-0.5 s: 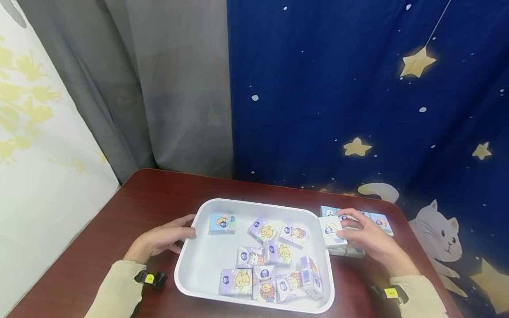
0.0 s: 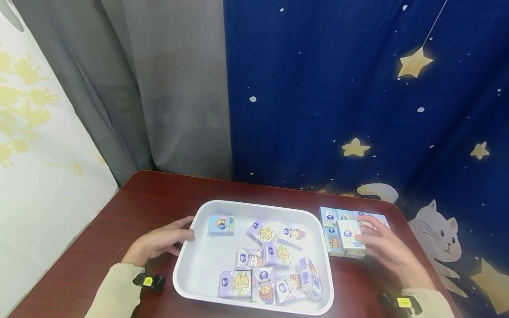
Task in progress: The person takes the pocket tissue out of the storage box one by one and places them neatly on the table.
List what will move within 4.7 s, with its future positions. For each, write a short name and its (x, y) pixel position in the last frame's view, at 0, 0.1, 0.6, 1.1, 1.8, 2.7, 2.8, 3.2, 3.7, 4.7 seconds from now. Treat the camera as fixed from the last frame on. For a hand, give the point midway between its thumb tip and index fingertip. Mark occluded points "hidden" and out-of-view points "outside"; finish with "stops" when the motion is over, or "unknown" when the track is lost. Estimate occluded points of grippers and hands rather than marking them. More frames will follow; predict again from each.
light blue tissue pack: (351, 236) (354, 236) (362, 238) (372, 238) (377, 242) (374, 245) stops
right hand: (353, 228) (356, 228) (363, 231) (374, 232) (379, 237) (376, 241) stops

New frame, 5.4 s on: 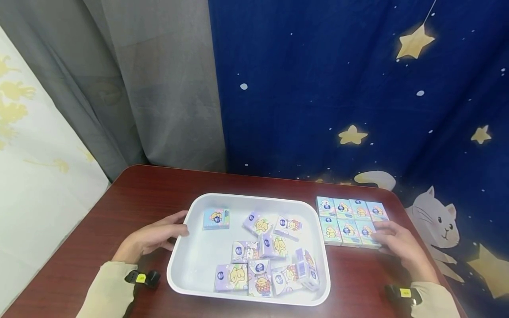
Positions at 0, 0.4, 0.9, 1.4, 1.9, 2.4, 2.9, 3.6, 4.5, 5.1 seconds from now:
light blue tissue pack: (216, 218) (216, 218) (216, 218) (216, 218) (216, 218) (216, 218) (216, 218) (214, 219) (221, 228) (231, 222)
right hand: (372, 229) (372, 228) (371, 220) (333, 208) (285, 200) (248, 200) (219, 205) (207, 217) (211, 225) (224, 218)

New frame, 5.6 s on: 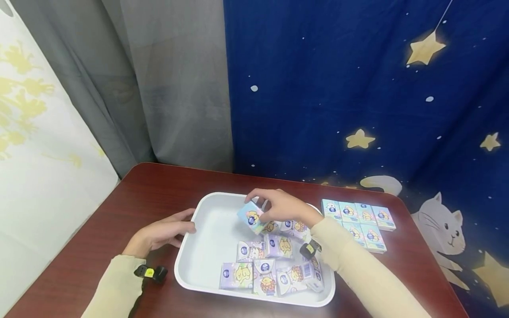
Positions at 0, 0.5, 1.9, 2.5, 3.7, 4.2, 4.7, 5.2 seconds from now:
light blue tissue pack: (253, 217) (268, 217) (335, 218) (359, 222) (392, 233) (397, 234) stops
right hand: (247, 212) (263, 212) (331, 213) (357, 217) (393, 230) (397, 228) (397, 231) (395, 234)

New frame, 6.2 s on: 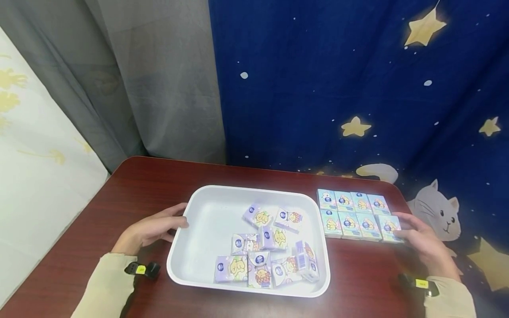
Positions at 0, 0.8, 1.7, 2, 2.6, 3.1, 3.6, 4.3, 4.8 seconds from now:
right hand: (393, 224) (394, 223) (394, 223) (393, 223) (394, 224) (394, 219) (380, 211) (337, 223) (305, 248)

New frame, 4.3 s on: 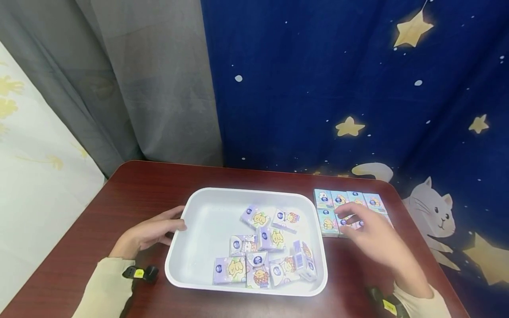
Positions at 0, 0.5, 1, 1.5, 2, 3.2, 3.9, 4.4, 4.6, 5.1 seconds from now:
purple tissue pack: (304, 261) (304, 261) (305, 264) (303, 261) (294, 249) (331, 247) (337, 257) stops
right hand: (333, 221) (302, 247) (299, 273) (301, 264) (289, 248) (330, 243) (334, 254) stops

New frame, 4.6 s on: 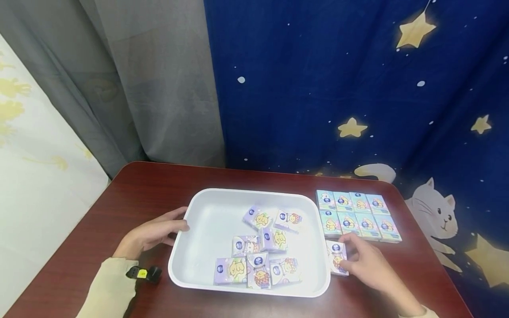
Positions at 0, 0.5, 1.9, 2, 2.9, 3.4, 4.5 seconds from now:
right hand: (335, 255) (337, 254) (337, 243) (336, 240) (285, 233) (265, 236) (270, 236)

